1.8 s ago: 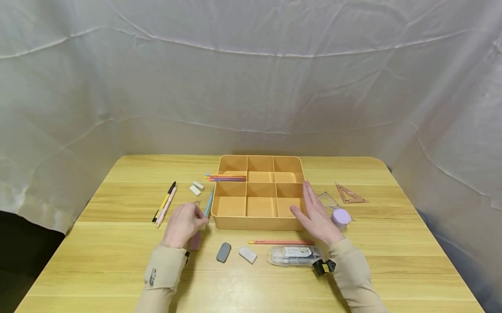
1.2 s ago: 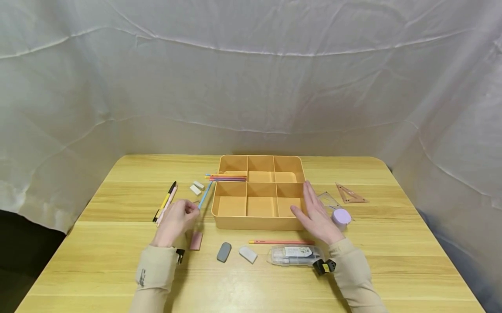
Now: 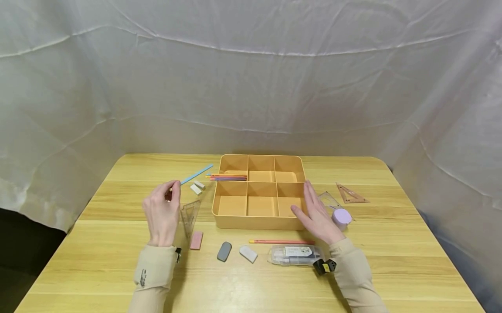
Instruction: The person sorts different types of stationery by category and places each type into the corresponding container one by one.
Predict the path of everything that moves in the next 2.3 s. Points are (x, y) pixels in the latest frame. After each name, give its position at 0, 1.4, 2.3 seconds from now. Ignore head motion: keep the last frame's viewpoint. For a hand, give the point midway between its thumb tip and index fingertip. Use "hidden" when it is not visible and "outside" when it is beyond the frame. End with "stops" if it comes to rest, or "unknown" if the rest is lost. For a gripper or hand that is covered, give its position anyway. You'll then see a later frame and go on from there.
light blue pencil: (192, 177) (210, 174) hidden

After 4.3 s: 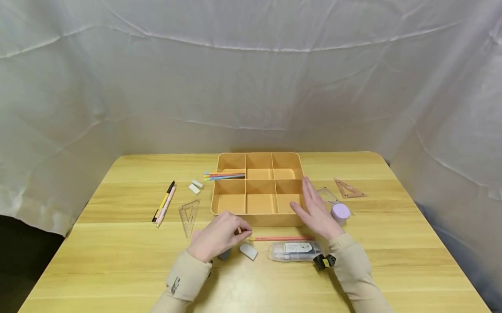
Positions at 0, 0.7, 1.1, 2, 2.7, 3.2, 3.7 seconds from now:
coral orange pencil: (282, 238) (282, 238) (282, 238) (283, 240) (279, 237) (266, 232) hidden
left hand: (253, 233) (255, 237) (257, 240) (260, 241) (248, 239) (243, 238) unknown

